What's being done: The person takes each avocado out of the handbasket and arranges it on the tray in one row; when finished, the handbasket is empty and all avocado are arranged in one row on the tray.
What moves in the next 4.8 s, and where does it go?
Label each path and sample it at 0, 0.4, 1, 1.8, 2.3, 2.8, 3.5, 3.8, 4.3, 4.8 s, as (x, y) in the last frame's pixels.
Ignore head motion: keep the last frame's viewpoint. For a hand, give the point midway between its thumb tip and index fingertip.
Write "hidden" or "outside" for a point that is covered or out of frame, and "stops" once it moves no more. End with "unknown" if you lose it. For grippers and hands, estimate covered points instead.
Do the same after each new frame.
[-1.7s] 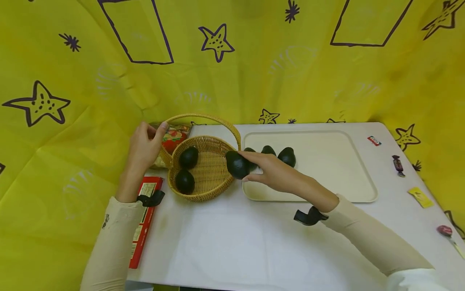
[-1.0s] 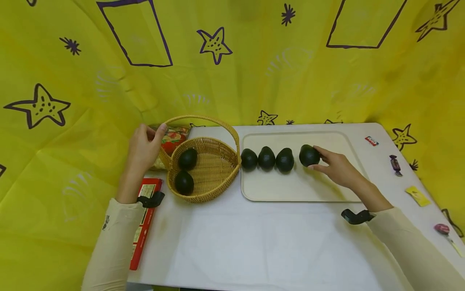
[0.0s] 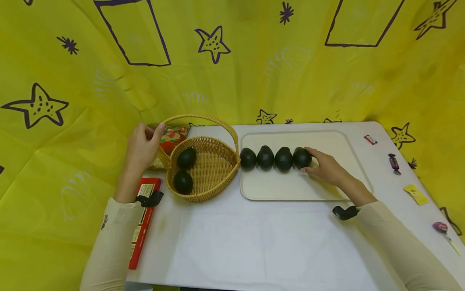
dark green avocado: (187, 158) (187, 158) (187, 158) (187, 158) (184, 159) (181, 158) (181, 158) (183, 158) (188, 157) (197, 158)
right hand: (307, 158) (304, 155) (252, 163) (195, 157) (190, 154) (184, 160) (186, 164) (188, 164) (191, 163) (199, 157)

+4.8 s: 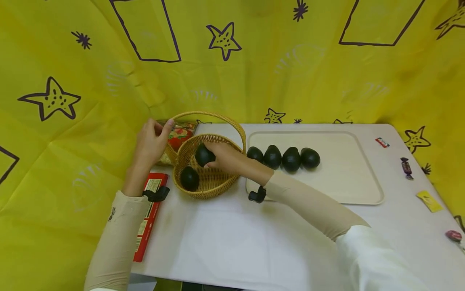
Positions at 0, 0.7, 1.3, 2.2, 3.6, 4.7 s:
dark green avocado: (205, 155) (256, 167) (331, 153) (329, 159) stops
right hand: (207, 155) (262, 168) (338, 154) (335, 158) (256, 174) (193, 182)

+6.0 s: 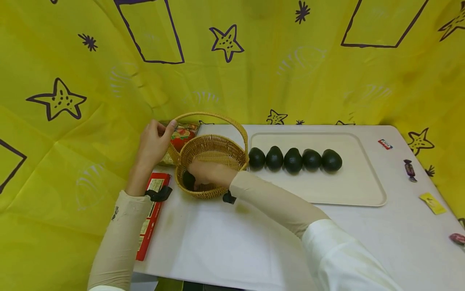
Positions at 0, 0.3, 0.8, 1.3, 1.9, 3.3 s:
dark green avocado: (189, 179) (190, 178) (204, 163) (228, 168) (310, 152) (351, 158)
right hand: (197, 185) (197, 183) (208, 163) (234, 168) (319, 154) (357, 159)

